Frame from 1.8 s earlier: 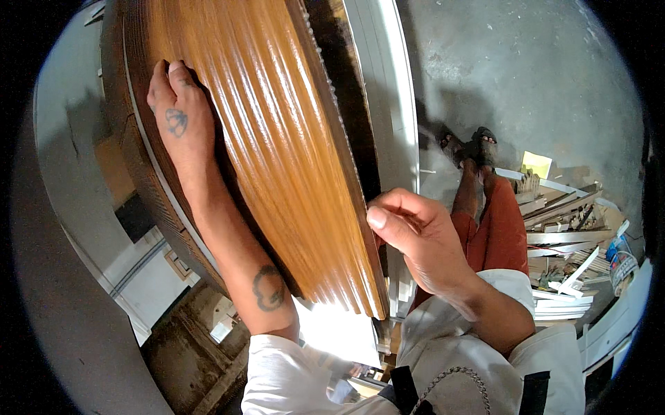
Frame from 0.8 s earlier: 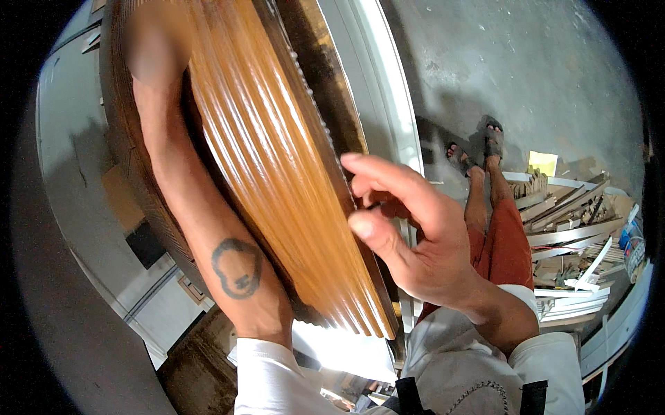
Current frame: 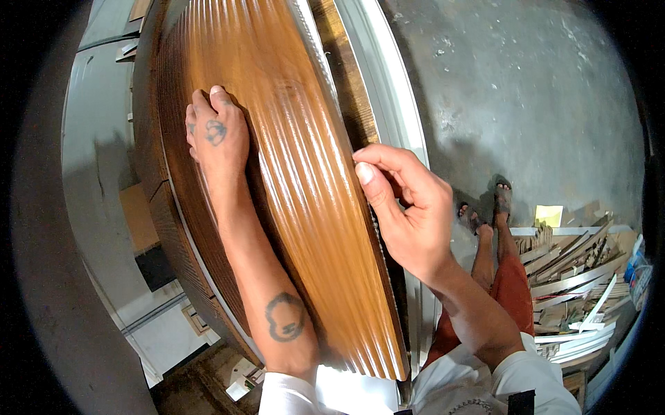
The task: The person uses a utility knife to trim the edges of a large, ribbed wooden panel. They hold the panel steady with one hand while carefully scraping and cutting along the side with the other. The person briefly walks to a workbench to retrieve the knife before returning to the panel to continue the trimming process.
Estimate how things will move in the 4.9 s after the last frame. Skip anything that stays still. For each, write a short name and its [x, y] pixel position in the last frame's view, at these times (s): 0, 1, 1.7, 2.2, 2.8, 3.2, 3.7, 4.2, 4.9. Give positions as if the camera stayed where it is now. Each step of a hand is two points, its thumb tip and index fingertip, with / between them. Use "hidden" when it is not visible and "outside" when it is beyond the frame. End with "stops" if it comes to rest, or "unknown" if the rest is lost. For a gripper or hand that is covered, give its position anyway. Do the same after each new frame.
ribbed brown wooden panel: [279, 161] [251, 139] [274, 137] [281, 145] [276, 151] [282, 146] [280, 157] stops
left hand: [215, 90]/[196, 93] [216, 91]/[200, 94] [237, 38]/[214, 38] [235, 39]/[214, 37] [229, 38]/[208, 39] [232, 37]/[215, 36] [227, 36]/[209, 36] [239, 32]/[217, 33] [236, 34]/[215, 35]
right hand: [363, 173]/[362, 159] [364, 204]/[360, 167] [386, 184]/[374, 195] [394, 202]/[396, 209] [384, 221]/[362, 212] [376, 173]/[369, 211] [391, 222]/[371, 210] [390, 205]/[379, 202] [386, 210]/[373, 207]

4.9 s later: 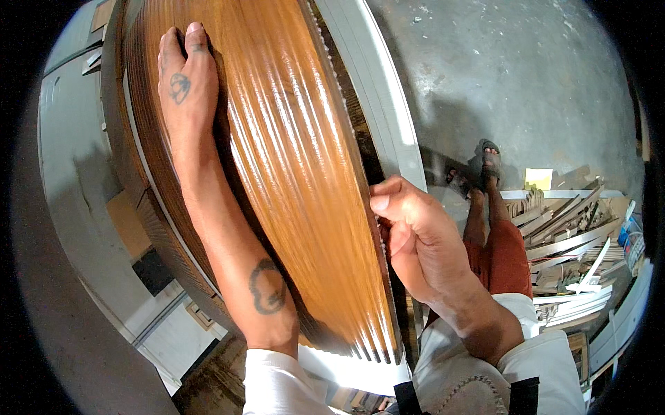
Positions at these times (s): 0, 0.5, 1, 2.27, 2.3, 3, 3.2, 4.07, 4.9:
ribbed brown wooden panel: [265, 150] [261, 147] [255, 148] [245, 154] [243, 157] [254, 144] [256, 141] [245, 119] [213, 141]
left hand: [196, 27]/[174, 31] [202, 23]/[178, 29] [200, 25]/[179, 30] [200, 23]/[176, 31] [198, 25]/[174, 33] [200, 28]/[178, 29] [200, 31]/[175, 34] [342, 69]/[254, 50] unknown
right hand: [381, 203]/[367, 200] [380, 207]/[371, 197] [378, 209]/[371, 199] [385, 236]/[401, 233] [388, 239]/[404, 237] [382, 235]/[395, 231] [400, 257]/[414, 262] [565, 143]/[556, 131] unknown

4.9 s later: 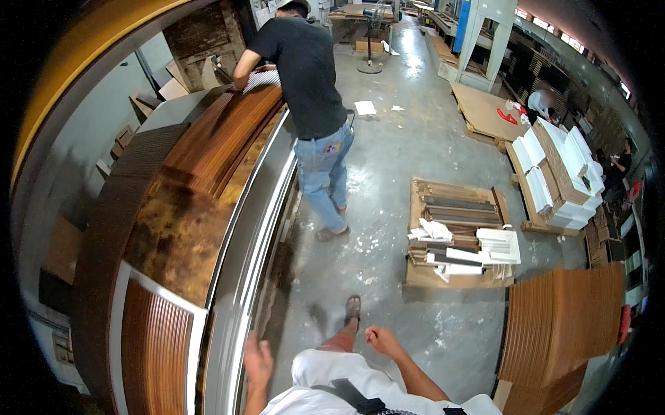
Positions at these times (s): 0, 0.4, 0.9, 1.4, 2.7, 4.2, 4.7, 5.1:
yellow-handled utility knife: hidden hidden hidden hidden [277, 34] [325, 47] [324, 59] [323, 70]
left hand: [263, 345]/[253, 335] [379, 182]/[377, 180] [409, 105]/[408, 107] [372, 53]/[367, 57] [304, 50]/[302, 53] [361, 74]/[361, 77] [380, 85]/[376, 88] [395, 80]/[389, 83]
right hand: [368, 333]/[366, 332] [438, 285]/[438, 288] [421, 109]/[421, 111] [399, 71]/[399, 75] [304, 45]/[304, 46] [328, 45]/[330, 46] [320, 83]/[321, 84] [322, 91]/[323, 91]

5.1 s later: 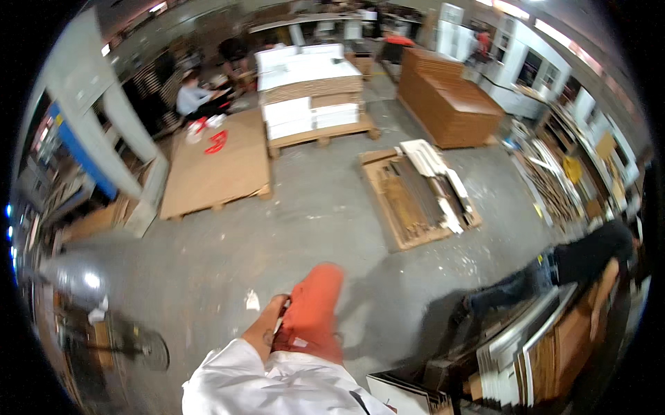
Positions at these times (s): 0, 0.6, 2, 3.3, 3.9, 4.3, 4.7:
ribbed brown wooden panel: hidden hidden [613, 211] [615, 226] [601, 252] [600, 261] [604, 264]
yellow-handled utility knife: outside [381, 404] [563, 209] [596, 212] [604, 214] stops
left hand: [286, 296]/[292, 306] [343, 259]/[340, 268] [496, 181]/[493, 184] [608, 229]/[610, 234] [607, 232]/[608, 240] stops
right hand: [390, 399]/[382, 401] [393, 387]/[388, 387] [572, 203]/[570, 203] [601, 214]/[600, 220] [606, 213]/[604, 216] stops

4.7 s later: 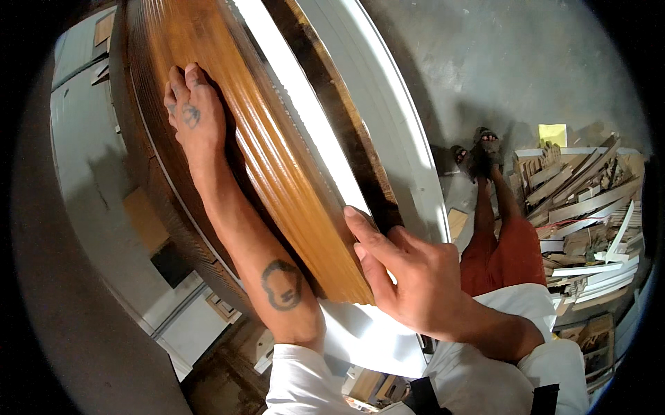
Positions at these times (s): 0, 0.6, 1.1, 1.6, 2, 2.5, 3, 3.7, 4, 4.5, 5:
ribbed brown wooden panel: [237, 145] [226, 160] [230, 158] hidden hidden hidden hidden [248, 157] stops
yellow-handled utility knife: [380, 261] [369, 255] [369, 252] [373, 255] [368, 249] [361, 236] [358, 237] [362, 235] [352, 224] [350, 227] [347, 229]
left hand: [189, 67]/[173, 69] [179, 74]/[159, 77] [181, 73]/[163, 68] unknown
right hand: [374, 257]/[359, 214] [371, 260]/[349, 218] [375, 260]/[358, 226] [381, 264]/[362, 229] [375, 260]/[356, 222] [370, 252]/[353, 214] [369, 253]/[348, 217] [371, 250]/[354, 214] [363, 247]/[347, 208] [358, 240]/[341, 206] [350, 236]/[337, 197]

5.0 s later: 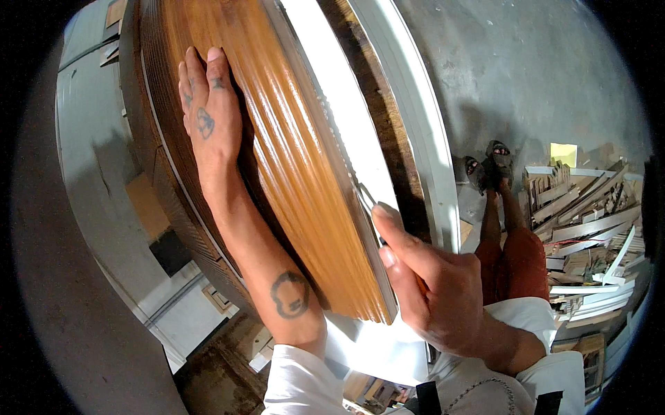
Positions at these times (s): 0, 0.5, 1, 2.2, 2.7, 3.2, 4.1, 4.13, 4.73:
ribbed brown wooden panel: [262, 150] hidden hidden [270, 147] hidden hidden [243, 128] [240, 126] [244, 110]
yellow-handled utility knife: [387, 245] [392, 247] [387, 247] [372, 190] [369, 187] [372, 199] [397, 190] [386, 189] [390, 193]
right hand: [389, 251]/[380, 210] [396, 256]/[384, 218] [393, 260]/[383, 221] [385, 213]/[369, 175] [381, 207]/[365, 164] [381, 217]/[368, 176] [366, 171]/[346, 118] [364, 173]/[341, 114] [345, 180]/[343, 132]

